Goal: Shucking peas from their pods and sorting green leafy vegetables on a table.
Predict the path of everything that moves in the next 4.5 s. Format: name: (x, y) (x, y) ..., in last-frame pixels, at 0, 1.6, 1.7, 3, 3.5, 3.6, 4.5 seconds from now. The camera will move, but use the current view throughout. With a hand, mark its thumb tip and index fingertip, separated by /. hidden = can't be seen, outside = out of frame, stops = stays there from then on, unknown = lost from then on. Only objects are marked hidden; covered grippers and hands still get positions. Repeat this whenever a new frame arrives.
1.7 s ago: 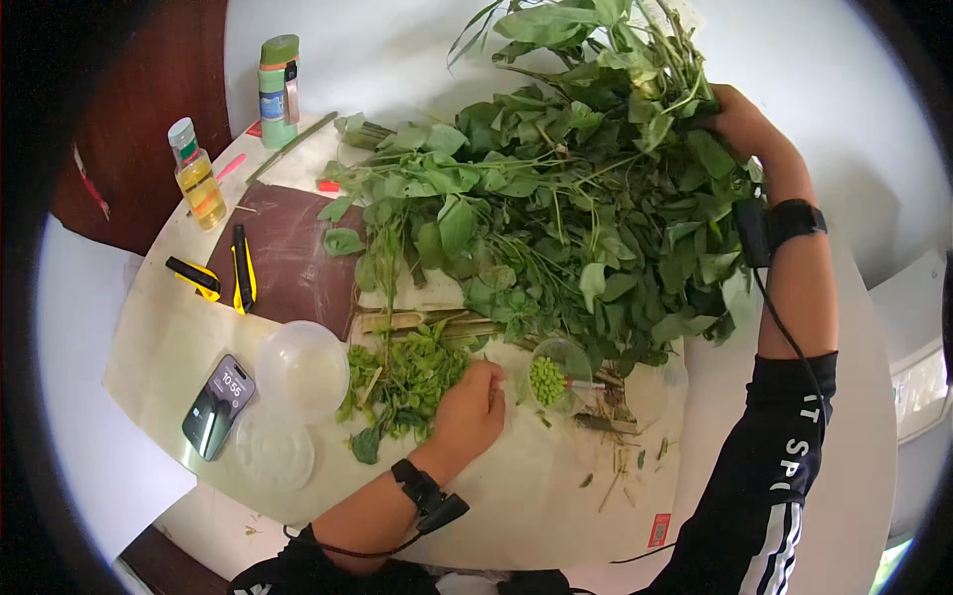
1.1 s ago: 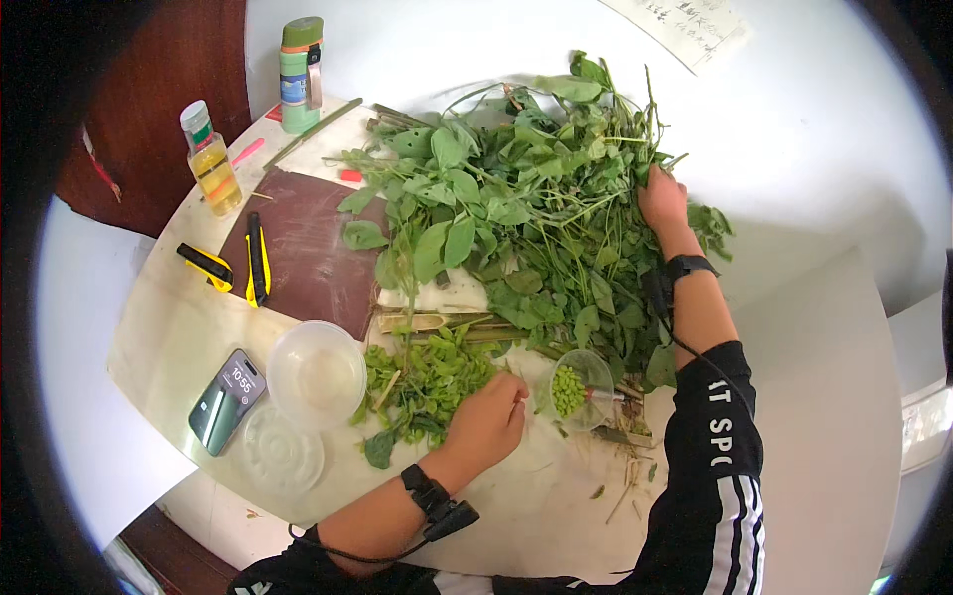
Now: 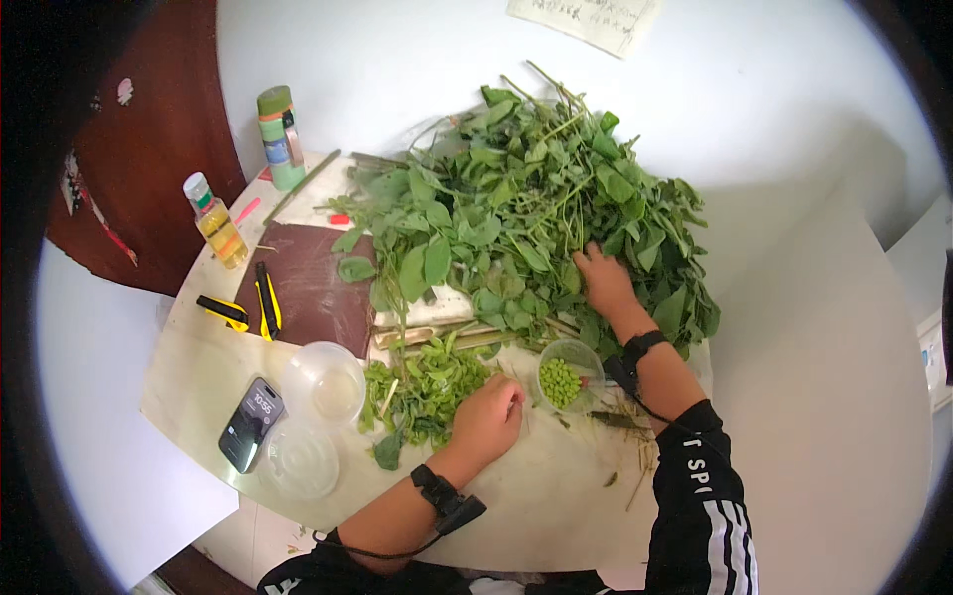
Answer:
bunch of leafy bean stalks: (551, 186) (552, 186) (553, 184) (558, 221) stops
right hand: (591, 286)/(578, 254) (641, 187)/(640, 161) (640, 194)/(639, 167) (657, 305)/(664, 296) (521, 215)/(524, 205) (520, 216)/(524, 208) (587, 333)/(598, 335)

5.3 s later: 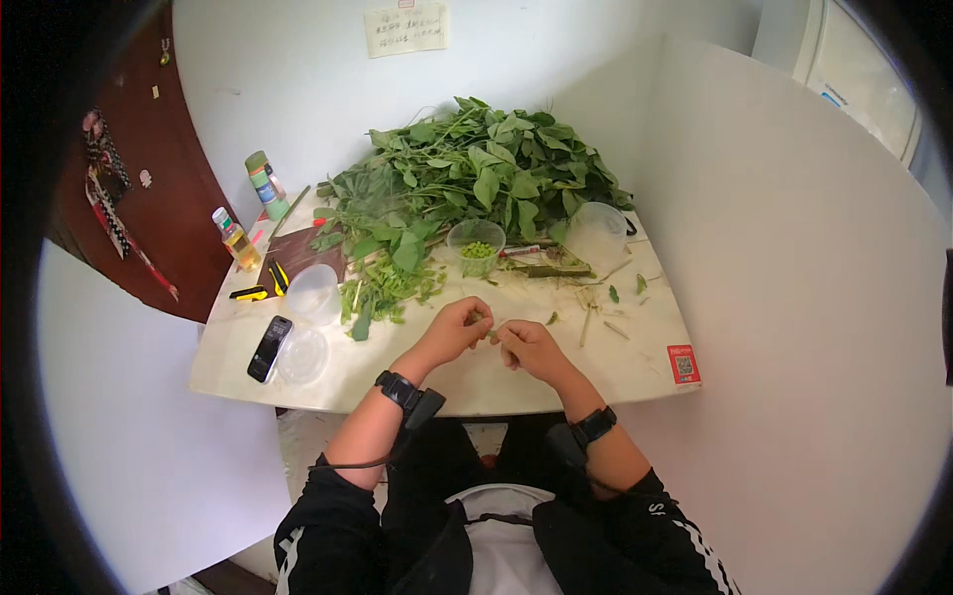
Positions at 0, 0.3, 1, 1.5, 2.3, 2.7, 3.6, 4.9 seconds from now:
green bean pod: (493, 336) (484, 347) (486, 356) stops
left hand: (492, 323)/(488, 322) (464, 318)/(459, 311) (382, 251)/(373, 245) (376, 261)/(373, 253) (379, 268)/(381, 258) (376, 260)/(374, 259) stops
right hand: (501, 332)/(496, 344) (490, 349)/(492, 361) (493, 364)/(494, 368) stops

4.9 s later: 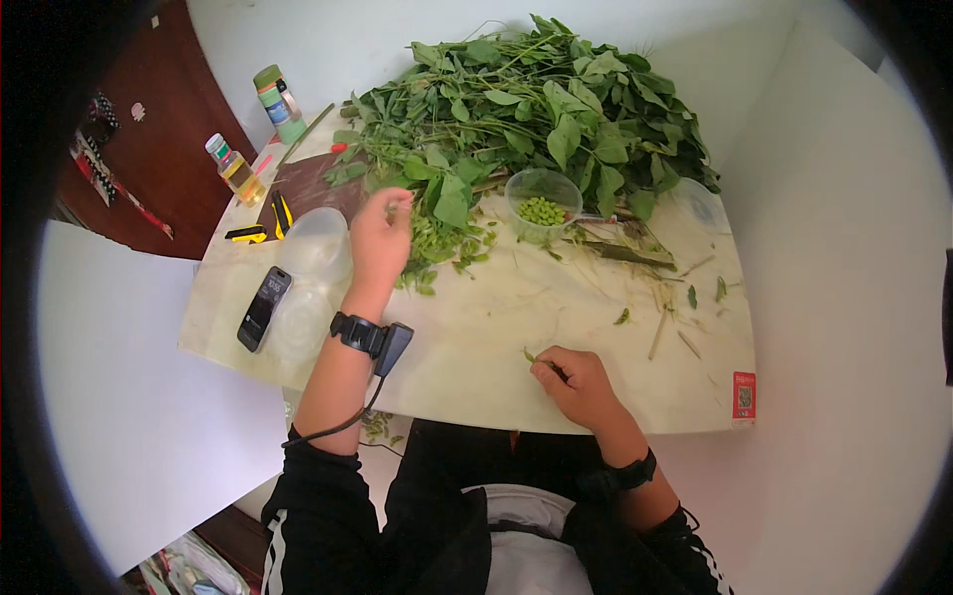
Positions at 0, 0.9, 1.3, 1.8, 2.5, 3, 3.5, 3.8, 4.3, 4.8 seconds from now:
green bean pod: (530, 357) (536, 279) (540, 285) (538, 287) (539, 297) (536, 304) (541, 303) (546, 285) (553, 259) (547, 264)
left hand: (405, 204)/(404, 199) (535, 264)/(535, 257) (538, 281)/(540, 275) (538, 286)/(540, 276) (538, 296)/(543, 280) (534, 301)/(523, 279) (532, 300)/(526, 281) (548, 277)/(542, 264) (536, 244)/(541, 236) (532, 258)/(536, 272)
right hand: (537, 368)/(542, 372) (546, 283)/(545, 293) (543, 290)/(542, 295) (542, 294)/(545, 297) (544, 307)/(549, 305) (552, 313)/(550, 311) (568, 306)/(571, 304) (566, 294)/(557, 290) (559, 279)/(564, 284) (549, 276)/(552, 264)

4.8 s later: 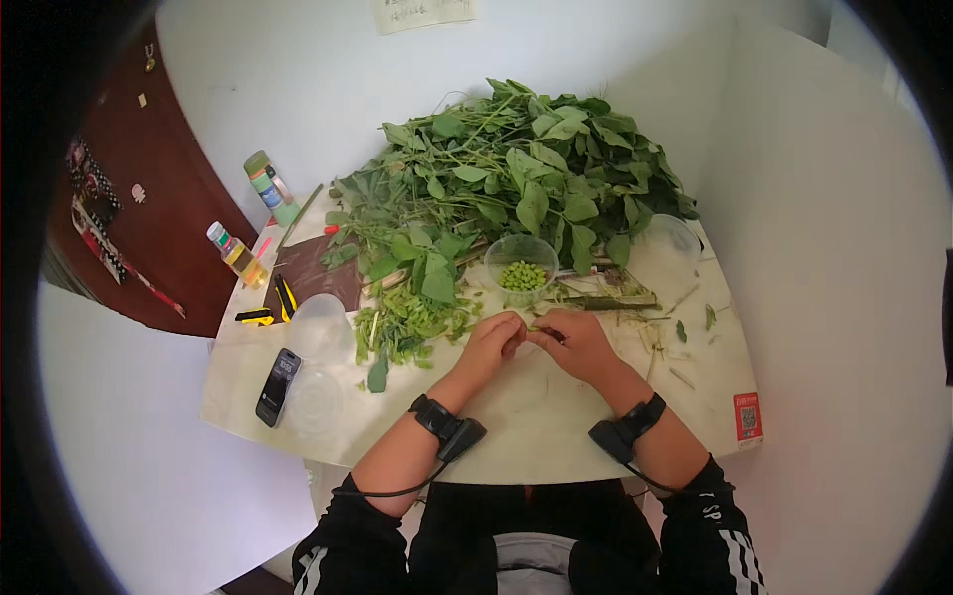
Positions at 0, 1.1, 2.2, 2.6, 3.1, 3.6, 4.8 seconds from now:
green bean pod: (530, 329) (536, 341) (532, 340) (535, 341) (538, 355) (539, 355) (546, 362)
left hand: (516, 325)/(521, 338) (530, 336)/(528, 354) (533, 343)/(523, 361) (538, 347)/(532, 358) (539, 365)/(531, 368) (534, 369)/(528, 367) (535, 377)/(529, 375)
right hand: (533, 340)/(535, 328) (545, 351)/(543, 344) (531, 348)/(535, 338) (540, 344)/(539, 336) (535, 361)/(547, 356) (537, 360)/(546, 356) (547, 368)/(554, 361)

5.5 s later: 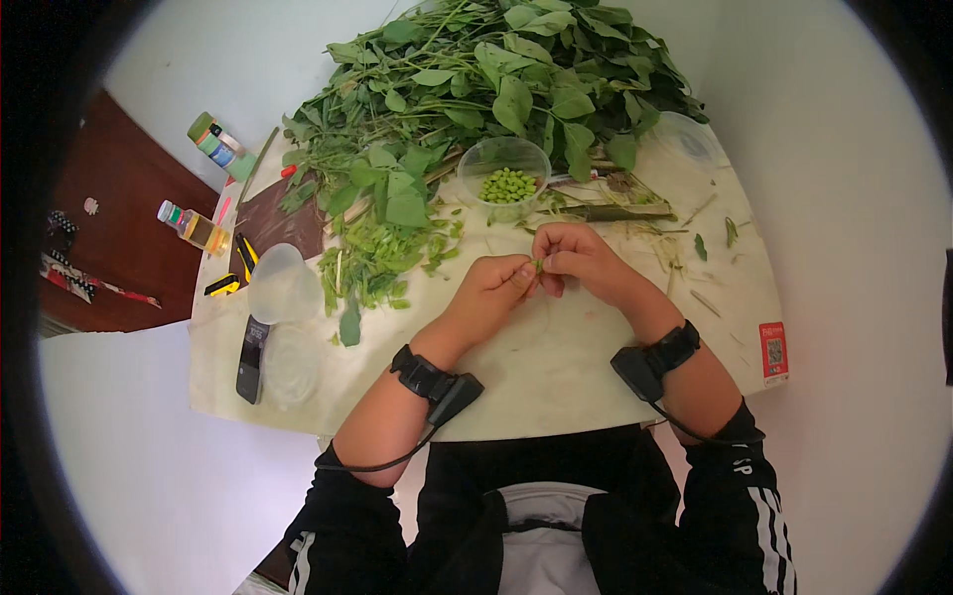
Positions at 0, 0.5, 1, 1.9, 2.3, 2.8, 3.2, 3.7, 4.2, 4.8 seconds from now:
green bean pod: (538, 266) (536, 269) (538, 256) (537, 251) (543, 238) (534, 233) (526, 242) (511, 253) (496, 263) (496, 268)
left hand: (536, 266)/(530, 296) (532, 262)/(524, 294) (529, 255)/(528, 282) (524, 253)/(530, 272) (513, 238)/(516, 246) (484, 174)/(479, 161) (422, 236)/(433, 202) (464, 248)/(445, 198) (492, 270)/(492, 229) (488, 262)/(501, 239)
right hand: (542, 268)/(545, 265) (542, 262)/(544, 267) (544, 253)/(546, 255) (543, 249)/(547, 254) (549, 236)/(552, 240) (540, 235)/(544, 237) (527, 243)/(543, 248) (419, 187)/(407, 166) (513, 270)/(507, 255) (504, 276)/(507, 266)

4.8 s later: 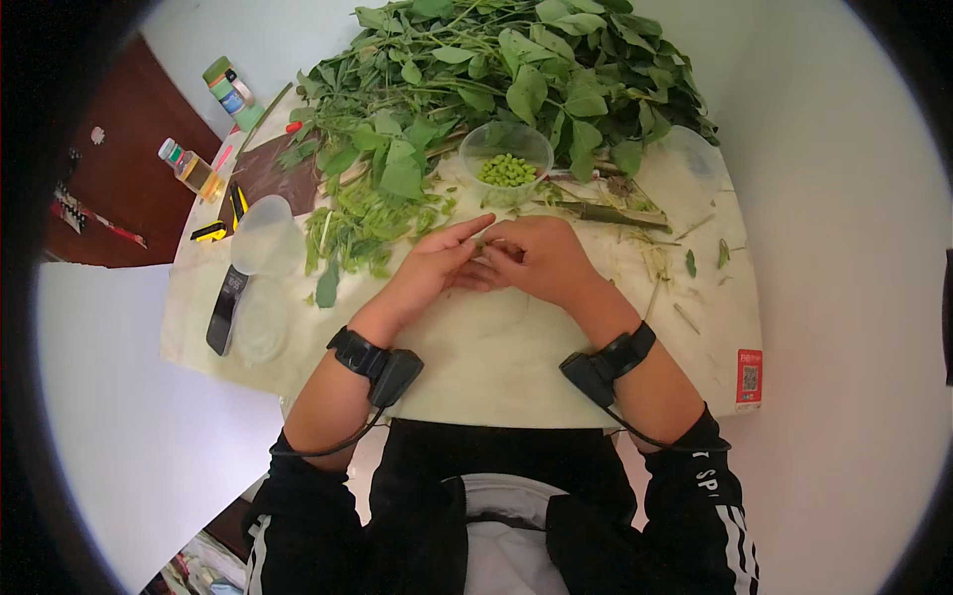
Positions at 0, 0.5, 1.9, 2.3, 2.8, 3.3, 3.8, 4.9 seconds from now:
left hand: (473, 239)/(489, 219) (470, 240)/(478, 219) (476, 253)/(464, 219) (477, 253)/(463, 218) (478, 255)/(469, 224) (456, 225)/(453, 209) (472, 244)/(455, 205) (466, 243)/(445, 187)
right hand: (486, 255)/(490, 246) (494, 246)/(499, 244) (494, 268)/(498, 261) (482, 254)/(500, 272) (491, 229)/(496, 257) (488, 234)/(498, 268) (481, 246)/(497, 274) (487, 243)/(494, 246)

